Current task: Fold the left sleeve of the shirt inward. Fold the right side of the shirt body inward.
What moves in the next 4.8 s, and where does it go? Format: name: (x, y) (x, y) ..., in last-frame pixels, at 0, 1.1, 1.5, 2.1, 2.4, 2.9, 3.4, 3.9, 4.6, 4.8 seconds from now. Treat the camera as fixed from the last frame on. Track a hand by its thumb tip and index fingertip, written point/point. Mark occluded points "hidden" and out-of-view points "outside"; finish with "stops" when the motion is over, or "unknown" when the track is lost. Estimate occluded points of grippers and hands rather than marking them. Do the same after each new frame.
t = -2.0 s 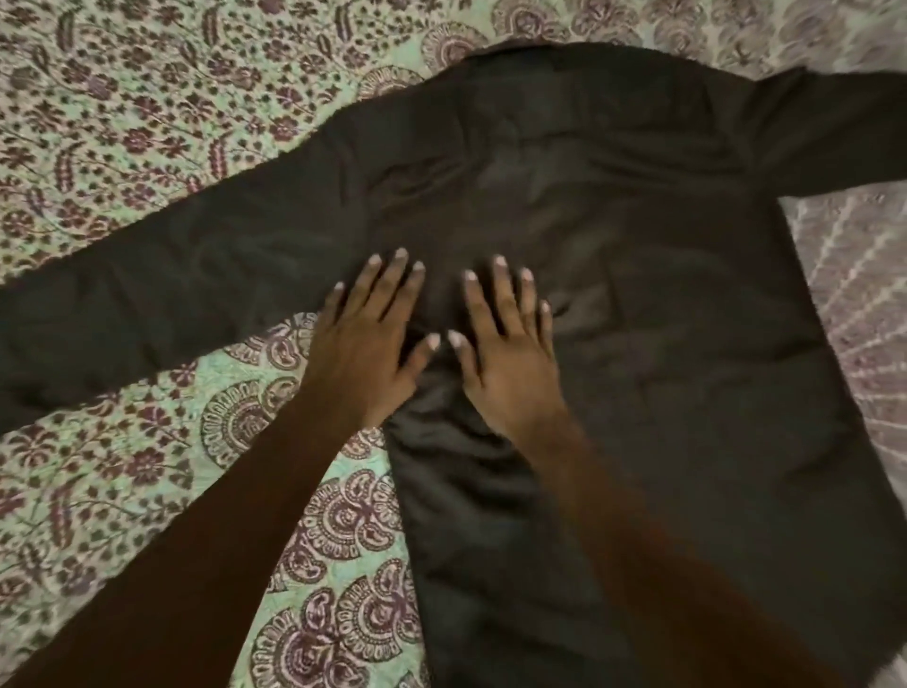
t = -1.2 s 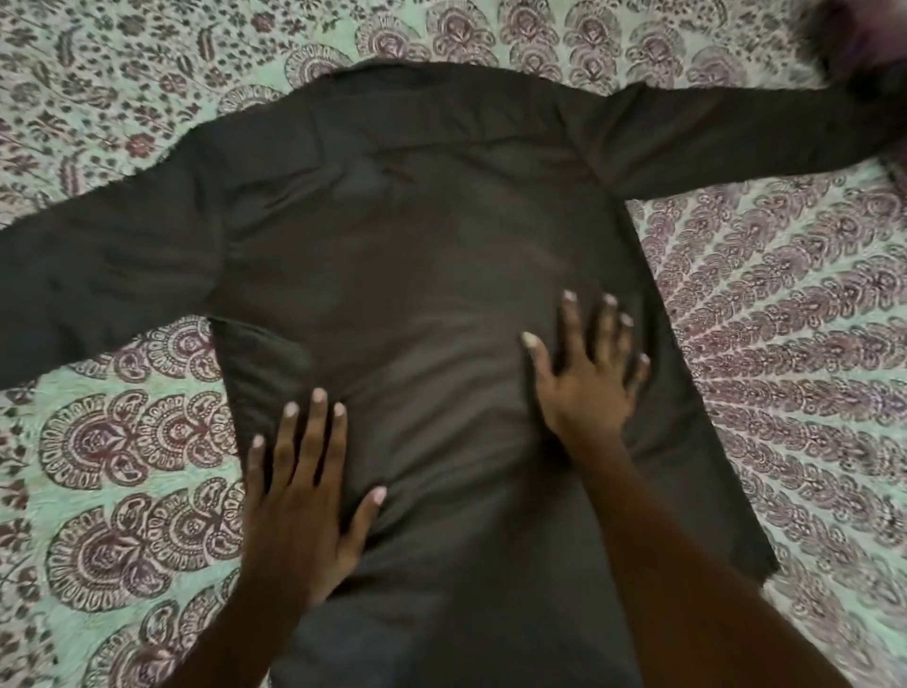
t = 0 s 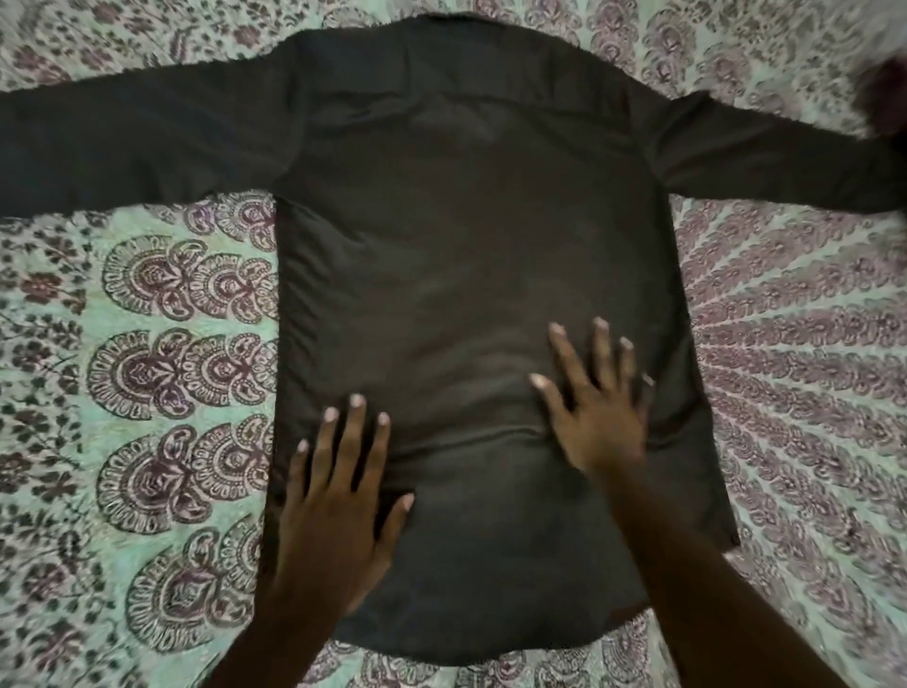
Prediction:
left hand: (402, 494)/(376, 419) (444, 591)/(403, 509) (432, 552)/(383, 484) (449, 538)/(409, 477) (423, 607)/(365, 548) (424, 650)/(386, 571) (387, 649)/(353, 572) (332, 601)/(307, 549) outside outside
right hand: (540, 379)/(567, 330) (663, 503)/(705, 466) (589, 458)/(609, 405) (575, 428)/(589, 376) (659, 507)/(705, 466) (617, 623)/(649, 553) (642, 541)/(704, 519) (463, 550)/(496, 489) outside/(11, 242) outside

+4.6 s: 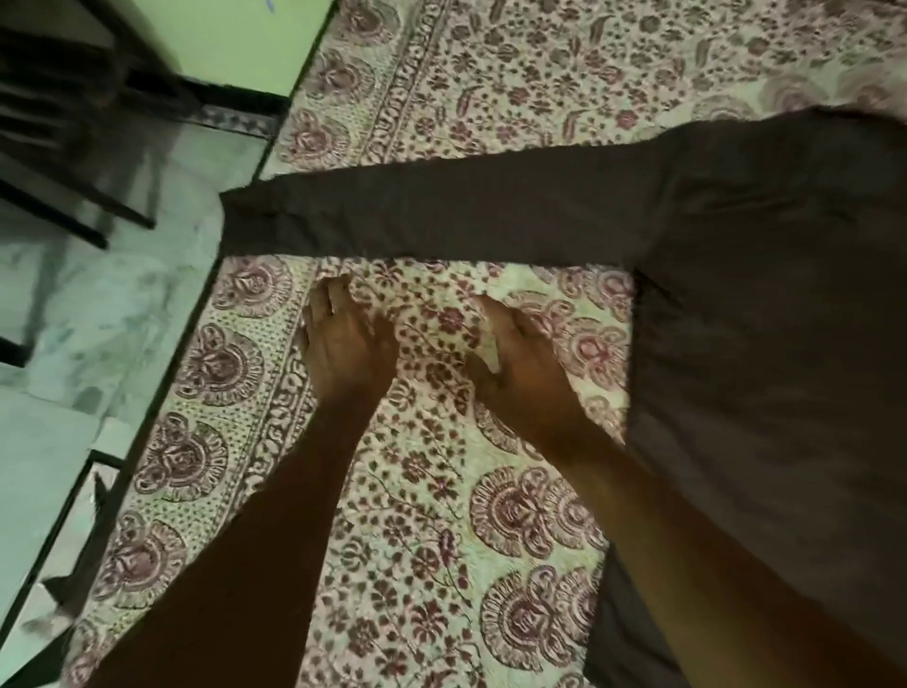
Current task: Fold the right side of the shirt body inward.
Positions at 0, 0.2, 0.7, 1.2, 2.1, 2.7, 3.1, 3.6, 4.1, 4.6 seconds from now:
dark brown long-sleeved shirt: (801, 383) (801, 383) (732, 290) (791, 344) (848, 440) (805, 412) (821, 406) (822, 399) (857, 414) (857, 414)
left hand: (378, 318)/(342, 285) (305, 284)/(247, 256) (292, 215)/(290, 221) (289, 208)/(269, 204) (555, 285)/(553, 221) (838, 252)/(822, 217) (903, 280)/(904, 246) (871, 307)/outside outside (812, 383)/(792, 325)
right hand: (469, 351)/(481, 298) (387, 281)/(387, 237) (357, 243)/(352, 236) (410, 258)/(403, 235) (743, 237)/(733, 204) outside outside outside outside (890, 305)/(875, 261)

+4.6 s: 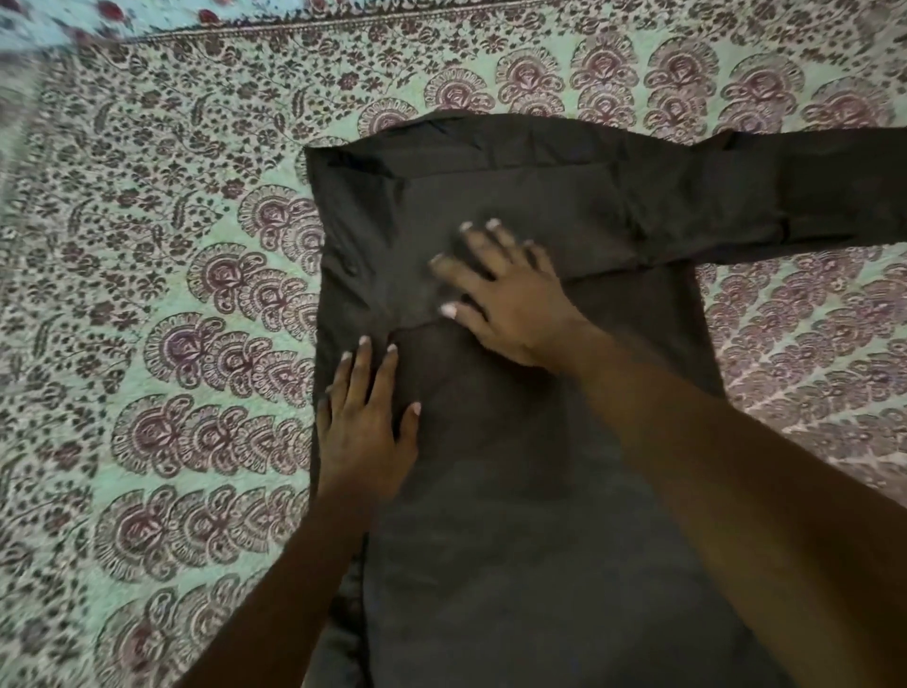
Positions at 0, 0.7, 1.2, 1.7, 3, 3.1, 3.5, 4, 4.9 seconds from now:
dark brown long-sleeved shirt: (517, 411) (535, 438) (534, 454) (543, 458) (535, 413) stops
left hand: (414, 402)/(389, 348) (363, 555)/(359, 504) outside/(353, 647) outside outside outside/(308, 673) (382, 666)/(333, 586) (376, 525)/(336, 436) (374, 524)/(339, 434)
right hand: (448, 304)/(443, 260) (343, 315)/(353, 272) (348, 495)/(359, 435) (398, 680)/(397, 611) (371, 561)/(356, 484) (379, 613)/(333, 551) (366, 506)/(334, 440) (366, 350)/(357, 296) (342, 218)/(345, 181)

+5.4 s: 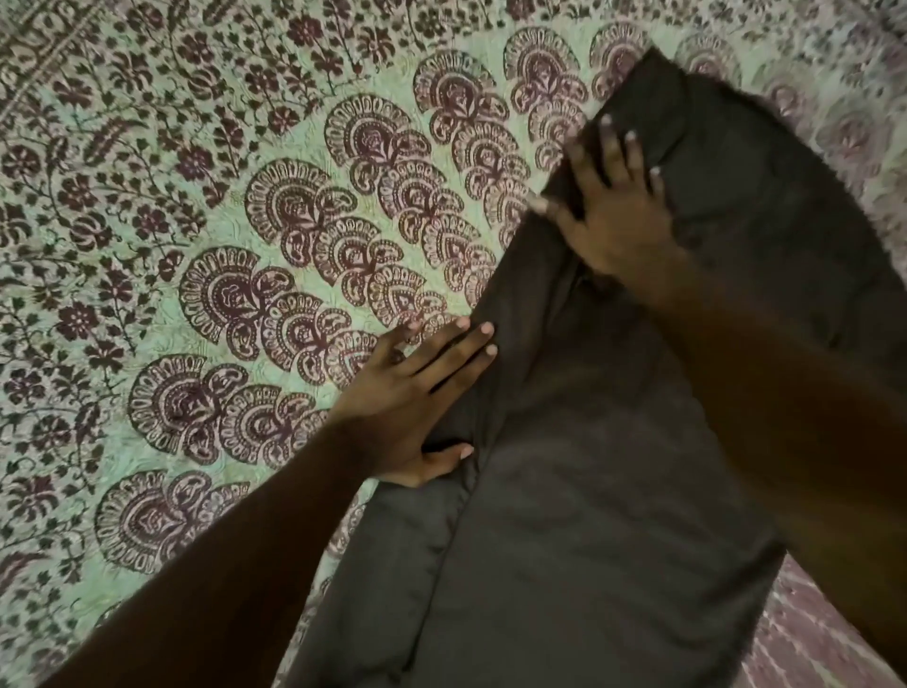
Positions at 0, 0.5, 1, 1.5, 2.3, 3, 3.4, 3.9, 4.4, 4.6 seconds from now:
dark brown long-sleeved shirt: (638, 404) (638, 404) (638, 404) (638, 404) (638, 404) (638, 404) (585, 397) (636, 454) (640, 490) (633, 502)
left hand: (467, 441)/(482, 342) (427, 568)/(433, 468) (358, 606)/(359, 524) (316, 674)/(338, 603) (379, 650)/(389, 576) (780, 464)/(786, 359) (777, 476)/(765, 356) (770, 428)/(760, 364) (621, 450)/(654, 407) (521, 506)/(565, 443)
right hand: (538, 204)/(570, 141) (461, 374)/(487, 300) (402, 643)/(399, 564) (382, 577)/(402, 503) (455, 638)/(479, 568) outside outside outside (656, 580)/(687, 587) (565, 643)/(573, 621)

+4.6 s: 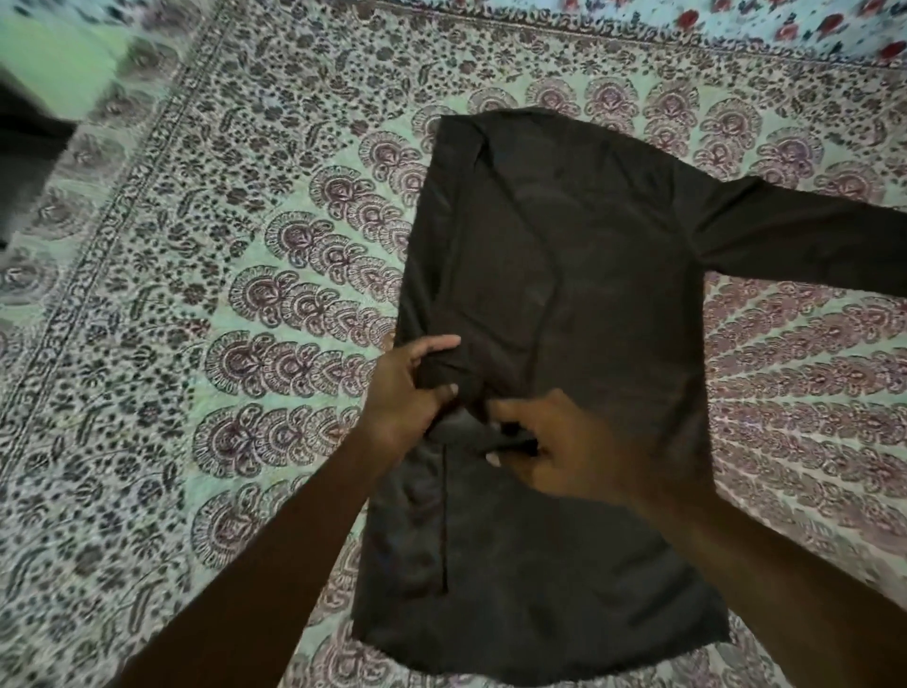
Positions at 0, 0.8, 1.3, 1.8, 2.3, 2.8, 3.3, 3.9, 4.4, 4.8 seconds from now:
dark brown long-sleeved shirt: (553, 383) (548, 357) (544, 362) (547, 348) stops
left hand: (450, 397)/(456, 342) (429, 484)/(426, 426) (433, 523)/(423, 450) (430, 530)/(419, 456) (438, 476)/(428, 409) (442, 395)/(430, 329) (439, 397)/(432, 331) (438, 399)/(431, 330) (440, 399)/(428, 335) (436, 498)/(430, 388)
right hand: (491, 452)/(494, 440) (492, 581)/(464, 533) (456, 550)/(456, 510) (463, 446)/(451, 410) (471, 404)/(463, 366) (448, 320)/(433, 292) (450, 219)/(454, 184) (430, 249)/(435, 207) (455, 318)/(459, 278) (463, 489)/(467, 427)

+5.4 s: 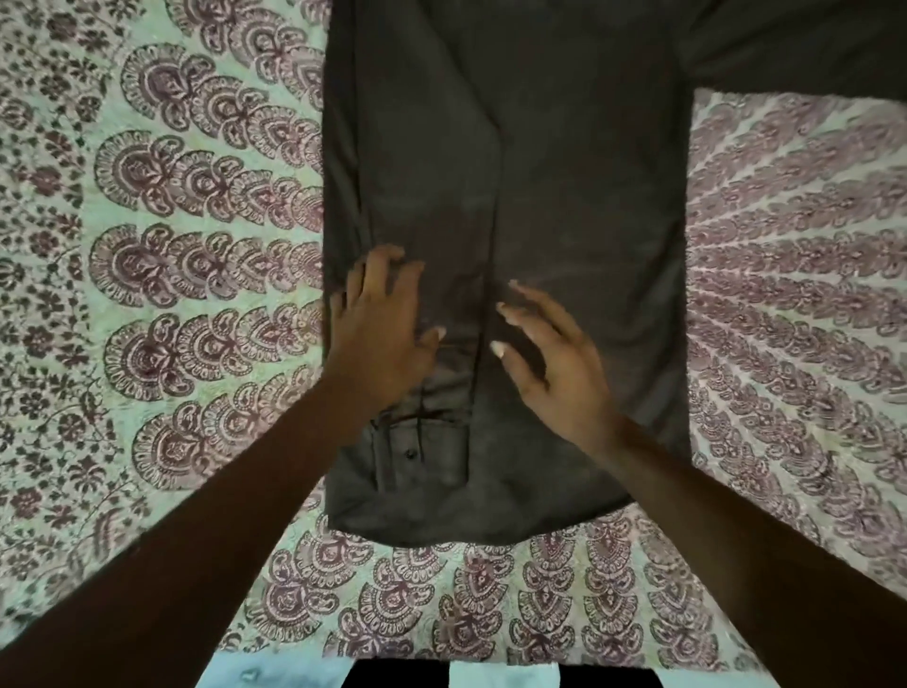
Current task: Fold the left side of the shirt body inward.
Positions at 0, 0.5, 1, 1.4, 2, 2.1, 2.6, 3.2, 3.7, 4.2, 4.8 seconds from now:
dark brown long-sleeved shirt: (507, 206) (507, 206) (633, 114) (606, 126) (525, 207) (544, 201) (496, 195) (474, 180) (457, 166) (462, 181) (475, 228)
left hand: (442, 336)/(419, 264) (768, 201)/(792, 124) (815, 184)/(832, 94) (818, 162)/(834, 97) (690, 25)/(766, 14) (603, 5)/(689, 2) outside (192, 43)/(161, 23) (155, 21)/(114, 25) (368, 106)/(327, 28) (526, 288)/(531, 247)
right hand: (499, 341)/(504, 308) (900, 201)/(900, 181) outside outside (811, 72)/(845, 55) (882, 4)/(852, 48) (592, 28)/(608, 29) (477, 22)/(490, 13) (425, 15)/(433, 7) (500, 83)/(513, 66) (597, 303)/(617, 281)

